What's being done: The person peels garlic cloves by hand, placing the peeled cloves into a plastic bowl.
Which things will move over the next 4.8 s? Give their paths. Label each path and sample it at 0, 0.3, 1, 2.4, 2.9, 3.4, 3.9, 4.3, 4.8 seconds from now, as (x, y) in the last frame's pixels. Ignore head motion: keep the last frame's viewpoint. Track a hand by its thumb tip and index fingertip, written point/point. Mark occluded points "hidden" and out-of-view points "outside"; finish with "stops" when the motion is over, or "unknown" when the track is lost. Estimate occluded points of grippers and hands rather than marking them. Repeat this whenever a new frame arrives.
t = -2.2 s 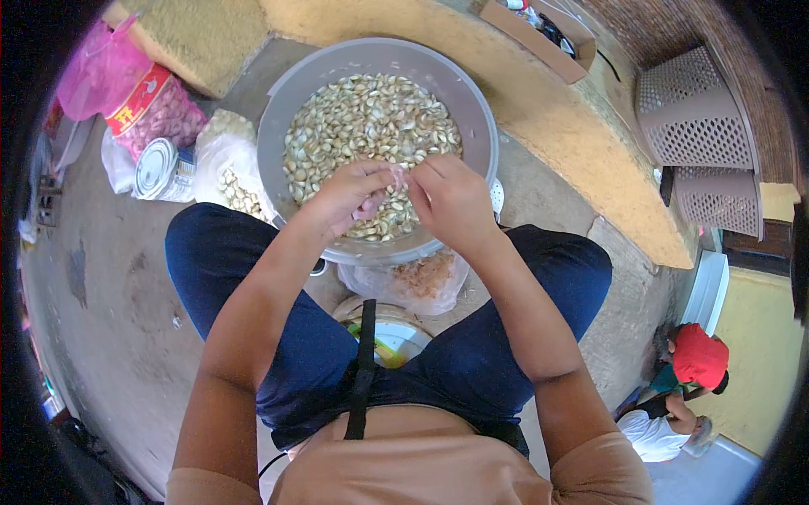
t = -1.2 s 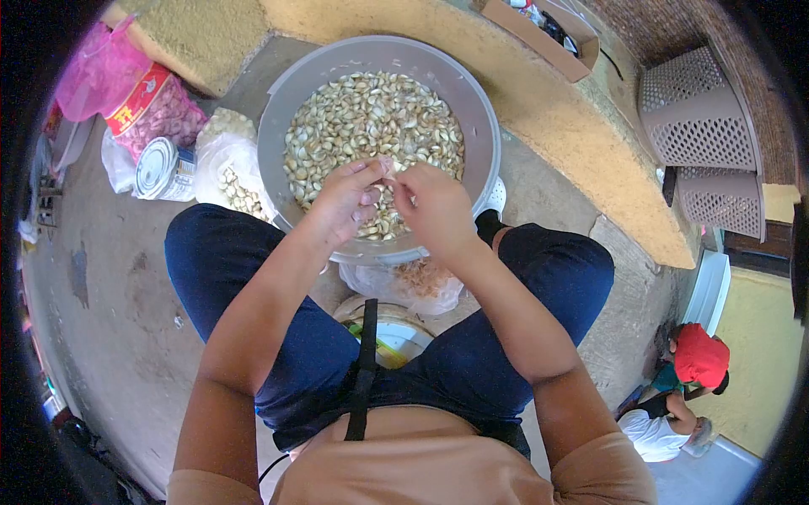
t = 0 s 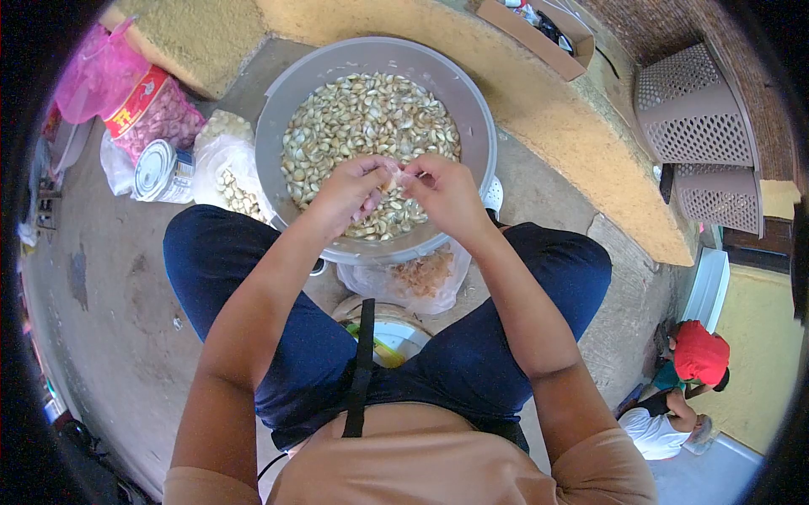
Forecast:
garlic clove: (397, 178) (398, 178) (401, 178) (400, 171) (393, 172) (386, 159) (384, 161) (338, 156) hidden
left hand: (393, 172)/(400, 171) (404, 190)/(402, 185) (393, 176)/(401, 172) (387, 168)/(400, 165) (392, 172)/(396, 173) (388, 167)/(387, 156) (378, 161)/(383, 162) (340, 159)/(332, 154) (190, 177)/(184, 173)
right hand: (404, 181)/(407, 179) (419, 188)/(418, 181) (417, 176)/(414, 178) (414, 167)/(416, 165) (409, 172)/(416, 168) (404, 177)/(397, 178) (404, 204)/(400, 203) (424, 274)/(422, 269) (427, 266)/(426, 264)

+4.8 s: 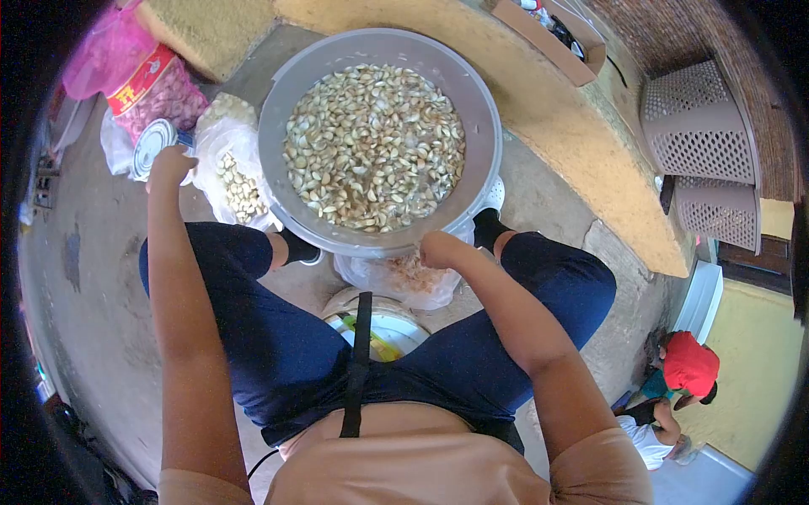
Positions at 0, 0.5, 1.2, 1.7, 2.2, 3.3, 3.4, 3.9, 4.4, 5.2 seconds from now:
garlic clove: hidden (253, 123) (410, 162) (428, 159) (423, 160) (425, 168) (426, 169) (428, 151) (430, 156) (432, 158)
left hand: (191, 157)/(185, 153) (251, 108)/(267, 93) (408, 141)/(424, 139) (410, 168)/(414, 147) (409, 167)/(402, 157) (410, 166)/(402, 169) (413, 165)/(406, 169) (411, 158)/(401, 159) (412, 167)/(404, 165) (428, 162)/(417, 158)
right hand: (426, 261)/(426, 258) (423, 246)/(420, 241) (409, 175)/(414, 162) (423, 169)/(435, 171) (423, 172)/(431, 165) (432, 179)/(424, 164) (432, 177)/(421, 161) (431, 160)/(433, 144) (422, 173)/(428, 148) (429, 177)/(431, 147)

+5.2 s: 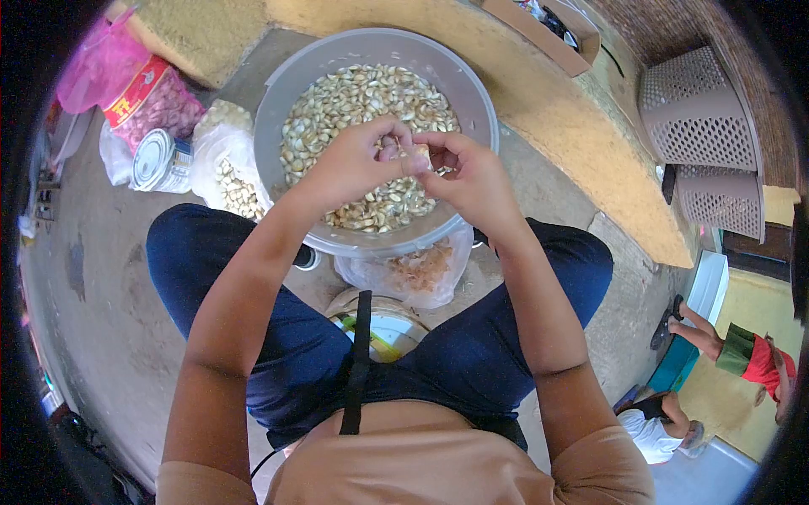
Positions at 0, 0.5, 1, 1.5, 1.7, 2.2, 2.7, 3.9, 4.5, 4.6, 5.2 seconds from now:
left hand: (415, 159)/(405, 156) (414, 158)/(405, 162) (408, 142)/(402, 151) (414, 162)/(403, 156) (407, 147)/(401, 149) (420, 157)/(414, 147) (416, 151)/(411, 147) (419, 148)/(418, 146) (414, 147)/(415, 153) stops
right hand: (417, 175)/(419, 145) (416, 178)/(412, 152) (422, 173)/(414, 144) (415, 179)/(425, 151) (417, 177)/(421, 152) (422, 164)/(429, 142) (425, 159)/(424, 133) (435, 148)/(437, 149) (420, 159)/(426, 146) stops

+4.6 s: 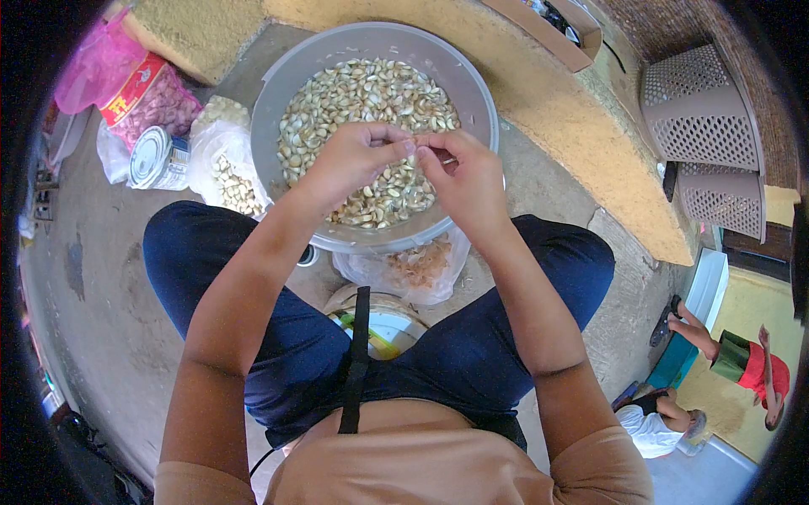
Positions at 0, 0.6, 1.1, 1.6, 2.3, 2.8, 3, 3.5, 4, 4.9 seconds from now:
garlic clove: (412, 151) (410, 154) (408, 157) (409, 151) (408, 148) (406, 150) (405, 148) (409, 142) (410, 153) (254, 89)
left hand: (413, 145)/(412, 148) (407, 144)/(409, 147) (409, 150)/(411, 153) (411, 148)/(411, 155) (412, 156)/(409, 150) (408, 164)/(399, 148) (407, 161)/(400, 145) (404, 145)/(408, 147) (412, 155)/(411, 156) (245, 99)/(246, 88)
right hand: (420, 156)/(425, 144) (421, 153)/(425, 144) (418, 153)/(421, 145) (424, 144)/(419, 144) (429, 141)/(420, 141) (416, 150)/(417, 150) (420, 146)/(420, 149) (426, 138)/(421, 138) (426, 151)/(429, 147) (428, 263)/(427, 259)

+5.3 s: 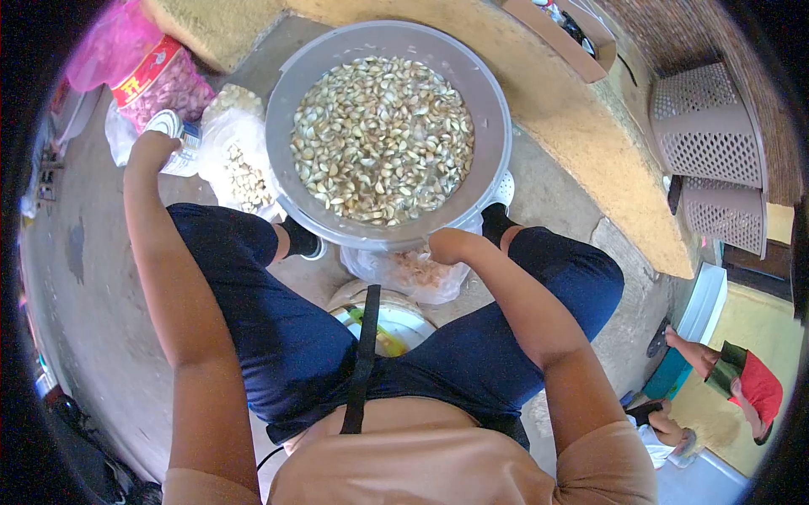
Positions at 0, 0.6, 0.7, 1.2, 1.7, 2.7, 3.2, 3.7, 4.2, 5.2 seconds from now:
garlic clove: hidden hidden hidden (431, 151) (434, 144) (439, 177) (442, 163) (447, 152) (448, 162) (438, 141)
left hand: (173, 141)/(167, 142) (343, 124)/(353, 106) (387, 141)/(400, 121) (434, 163)/(445, 137) (434, 151)/(430, 144) (437, 182)/(440, 180) (440, 164)/(442, 158) (443, 152)/(451, 145) (439, 160)/(449, 154) (423, 145)/(435, 137)
right hand: (433, 257)/(441, 255) (407, 193)/(401, 190) (421, 163)/(406, 161) (444, 151)/(436, 150) (446, 154)/(449, 148) (451, 184)/(457, 194) (451, 170)/(448, 182) (460, 166)/(458, 176) (459, 167)/(456, 181) (447, 244)/(448, 242)

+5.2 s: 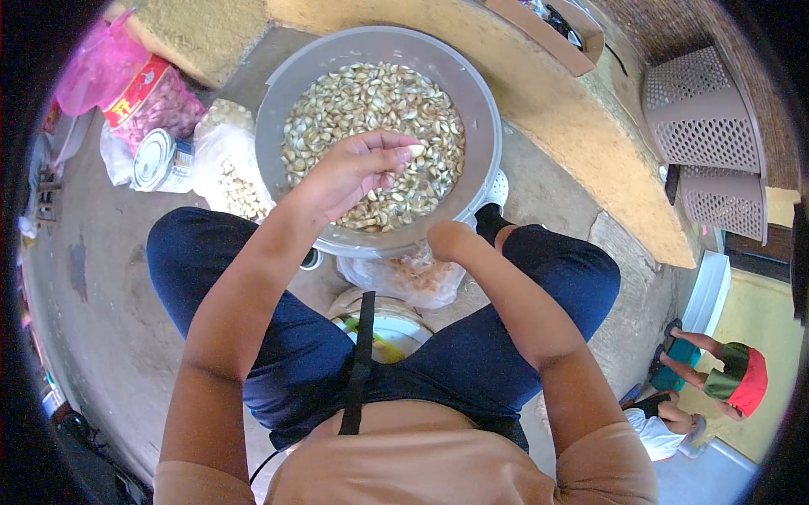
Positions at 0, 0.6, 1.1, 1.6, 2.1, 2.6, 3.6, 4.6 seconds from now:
garlic clove: (416, 150) (421, 155) (428, 165) (428, 173) (431, 162) (426, 164) (424, 163) (416, 172)
left hand: (401, 155)/(413, 146) (411, 162)/(413, 148) (424, 173)/(423, 159) (421, 181)/(422, 169) (420, 171)/(420, 163) (415, 163)/(414, 157) (416, 158)/(418, 162) (408, 171)/(403, 174)
right hand: (439, 250)/(440, 247) (436, 166)/(430, 156) (439, 166)/(444, 159) (439, 170)/(441, 162) (426, 172)/(432, 155) (424, 174)/(433, 157) (422, 174)/(425, 161) (420, 183)/(414, 161)

